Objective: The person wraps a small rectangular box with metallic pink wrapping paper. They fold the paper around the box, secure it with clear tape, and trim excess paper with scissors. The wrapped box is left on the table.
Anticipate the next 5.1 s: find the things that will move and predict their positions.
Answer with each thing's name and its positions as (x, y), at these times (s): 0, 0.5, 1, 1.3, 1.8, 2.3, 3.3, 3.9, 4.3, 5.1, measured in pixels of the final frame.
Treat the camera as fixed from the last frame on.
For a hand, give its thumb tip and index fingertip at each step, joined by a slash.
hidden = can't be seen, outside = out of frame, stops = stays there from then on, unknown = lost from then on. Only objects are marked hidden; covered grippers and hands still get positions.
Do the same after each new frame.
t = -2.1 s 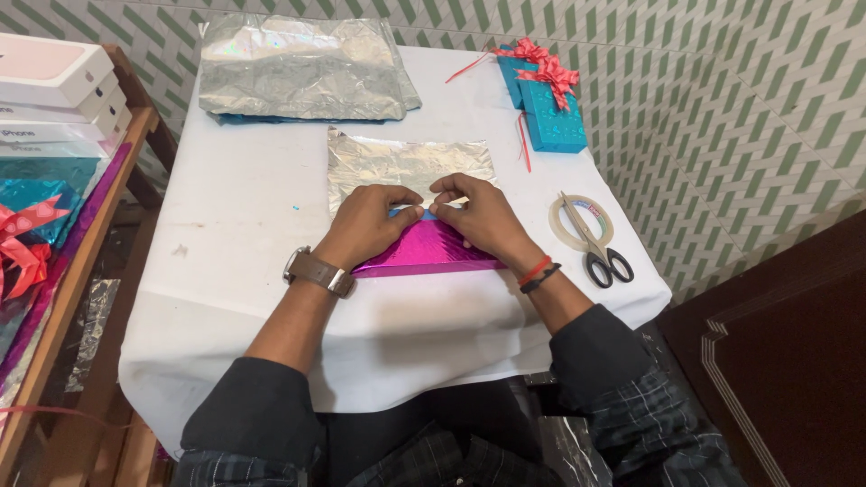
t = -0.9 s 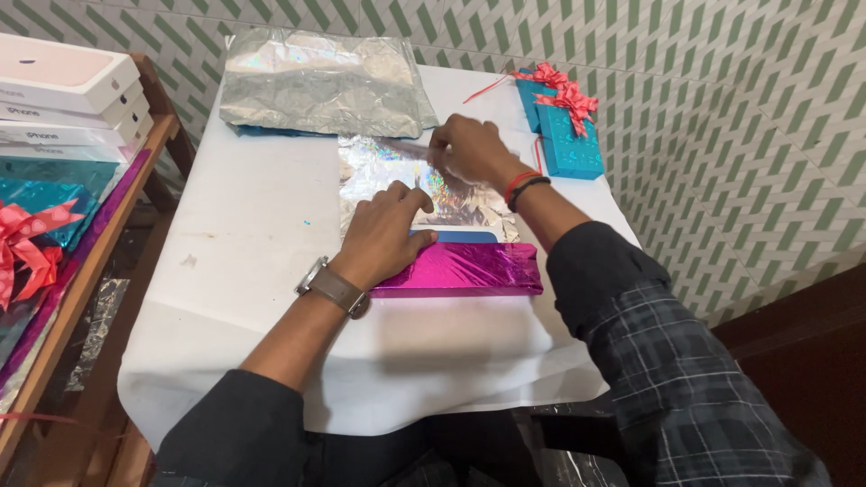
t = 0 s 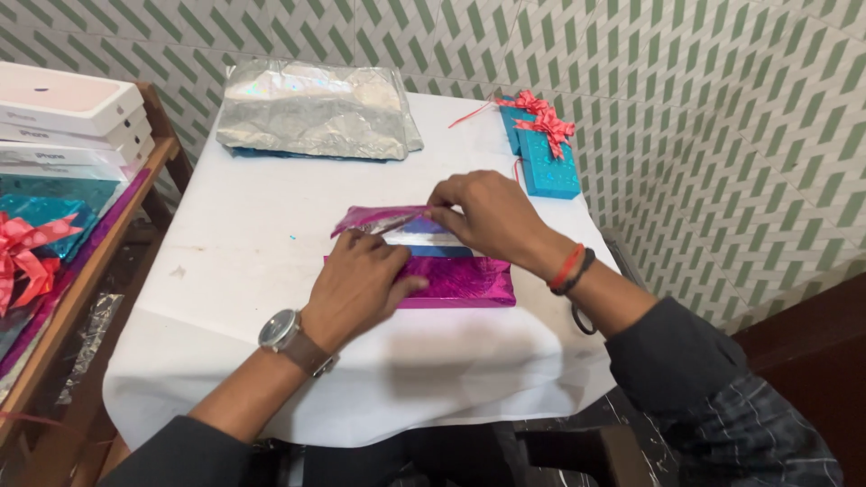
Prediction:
box in metallic pink wrapping paper: (425, 268) (420, 265) (414, 266) (411, 270) (413, 267) (410, 270) (414, 275) (409, 275) (409, 273) (425, 275)
left hand: (421, 284)/(399, 263) (416, 304)/(394, 267) (343, 246)/(337, 236) (355, 225)/(359, 200) (332, 238)/(337, 224) (310, 229)/(322, 222) (401, 298)/(413, 281) (398, 296)/(414, 277) (385, 300)/(400, 279) (374, 274)/(377, 271)
right hand: (430, 214)/(437, 210) (429, 276)/(436, 270) (426, 306)/(429, 297) (425, 310)/(425, 301) (433, 303)/(428, 295) (430, 304)/(427, 294) (511, 280)/(505, 264) (457, 320)/(462, 263) (466, 299)/(455, 277) (489, 276)/(475, 260)

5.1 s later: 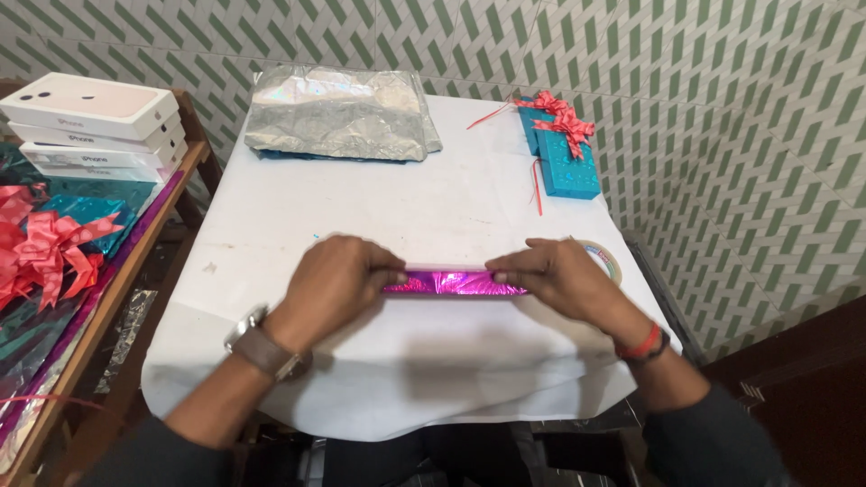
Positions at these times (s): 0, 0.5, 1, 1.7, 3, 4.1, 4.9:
box in metallic pink wrapping paper: (444, 280) (438, 258) (437, 257) (433, 255) (437, 245) (437, 245) (427, 249)
roll of clear tape: (598, 261) (598, 261) (598, 261) (598, 261) (598, 261) (590, 249) (487, 247)
black-handled scissors: (601, 306) (601, 306) (601, 306) (601, 306) (601, 306) (600, 267) (498, 304)
left hand: (395, 279)/(397, 276) (394, 237)/(395, 231) (394, 234)/(393, 227) (349, 255)/(360, 238) (452, 263)/(449, 228) (452, 259)/(449, 230) (446, 265)/(460, 240)
right hand: (507, 281)/(493, 266) (490, 238)/(483, 232) (489, 236)/(490, 231) (495, 255)/(486, 238) (577, 262)/(592, 247) (569, 267)/(583, 266) (482, 301)/(489, 281)

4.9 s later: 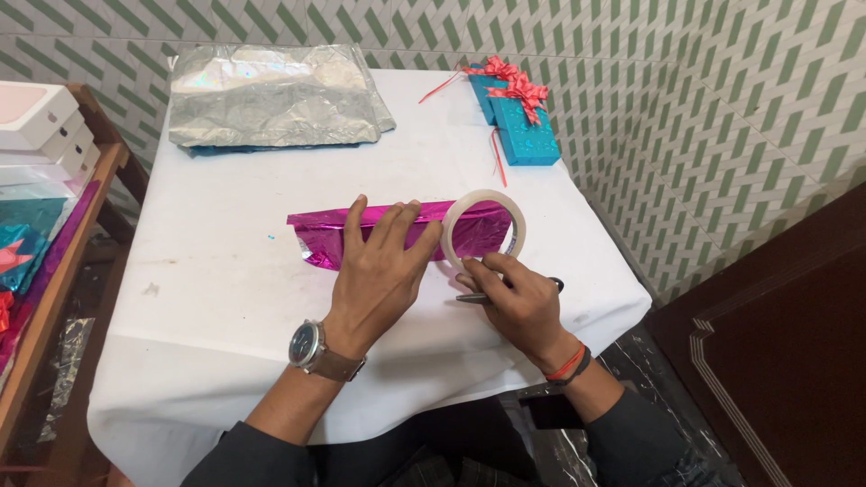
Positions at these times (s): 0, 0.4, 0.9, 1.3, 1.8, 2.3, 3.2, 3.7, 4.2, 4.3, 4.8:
roll of clear tape: (483, 230) (476, 239) (478, 250) (476, 249) (484, 249) stops
black-handled scissors: (503, 294) (501, 293) (505, 291) (566, 271) (582, 251) (559, 226) (502, 315) (483, 316) (476, 307) (475, 307) (537, 251)
right hand: (461, 281)/(467, 259) (464, 283)/(464, 267) (469, 294)/(463, 275) (569, 237)/(537, 242) (567, 217)/(543, 221) (590, 212)/(567, 206) (538, 315)/(496, 249) (506, 300)/(464, 258) (495, 308)/(461, 258) (492, 310)/(461, 258) (486, 273)/(499, 250)

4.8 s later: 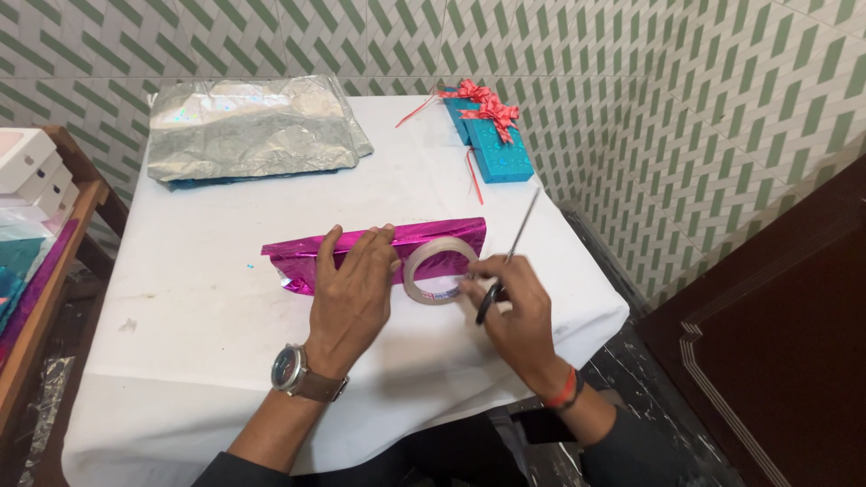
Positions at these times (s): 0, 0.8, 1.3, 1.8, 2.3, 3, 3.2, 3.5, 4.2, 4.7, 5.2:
roll of clear tape: (441, 271) (523, 248) (532, 255) stops
black-handled scissors: (505, 266) (556, 247) (540, 256) (558, 271) stops
left hand: (388, 260)/(390, 234) (403, 269)/(389, 252) (415, 276)/(391, 248) (423, 285)/(393, 252) (425, 293)/(389, 253) (369, 267)/(386, 239) (375, 260)/(382, 238) stops
right hand: (459, 290)/(470, 267) (545, 245)/(549, 227) (539, 288)/(526, 237) (486, 291)/(476, 255) (433, 312)/(430, 291) (415, 238)/(410, 229) (405, 241)/(404, 237) (402, 245)/(400, 241) (427, 250)/(413, 236) (415, 241)/(405, 228) (407, 264)/(394, 230)

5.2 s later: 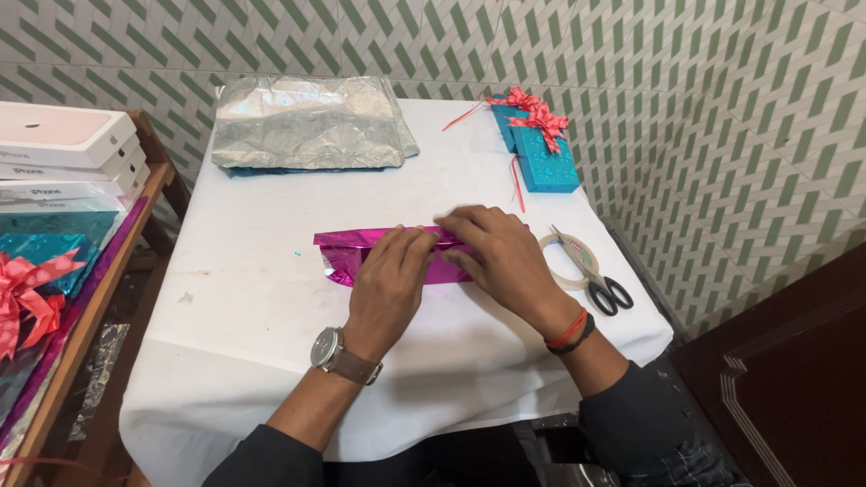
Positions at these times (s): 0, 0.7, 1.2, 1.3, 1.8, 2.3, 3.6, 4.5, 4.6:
box in metallic pink wrapping paper: (424, 254) (432, 204) (458, 177) (458, 179) (404, 175) (401, 180) stops
left hand: (427, 253)/(430, 232) (434, 257)/(430, 249) (425, 211)/(401, 163) (427, 209)/(411, 165) (406, 196)/(409, 169) (401, 200)/(411, 173) (398, 201)/(411, 173) (411, 208)/(423, 183) (408, 207)/(420, 181)
right hand: (453, 258)/(444, 223) (456, 211)/(452, 179) (470, 198)/(466, 181) (468, 201)/(464, 180) (463, 203)/(479, 185) (454, 206)/(473, 182) (441, 226)/(450, 214) stops

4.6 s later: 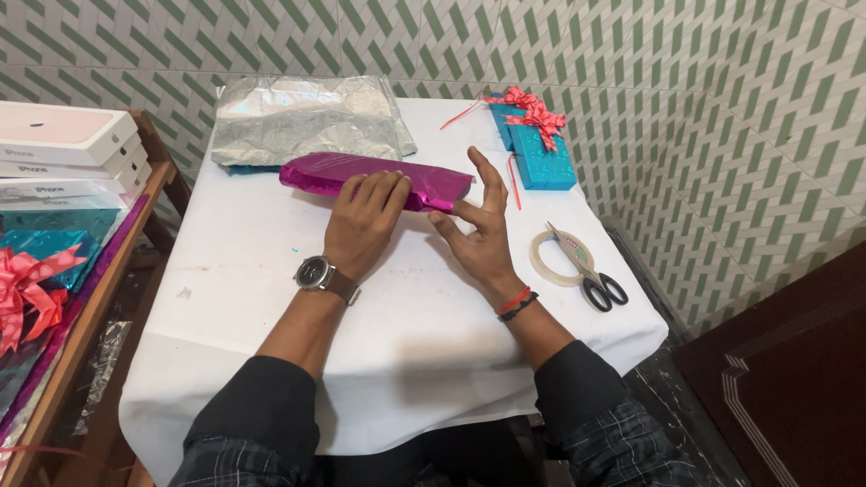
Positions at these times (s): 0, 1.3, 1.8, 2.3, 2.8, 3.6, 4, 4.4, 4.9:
box in metallic pink wrapping paper: (380, 181) (378, 180) (384, 184) (381, 182) (389, 189) (390, 193) (395, 189) (419, 185) (437, 172)
left hand: (391, 203)/(402, 177) (389, 199)/(403, 175) (395, 199)/(408, 177) (386, 196)/(399, 170) (402, 209)/(413, 180) (407, 213)/(432, 190) (400, 209)/(427, 188) (399, 199)/(412, 180) (412, 200)/(407, 162)
right hand: (426, 221)/(431, 207) (487, 180)/(462, 174) (463, 194)/(456, 188) (483, 185)/(475, 181) (429, 205)/(439, 191) (450, 189)/(455, 196) (501, 181)/(478, 183) (499, 181)/(497, 166) (468, 189)/(474, 165)

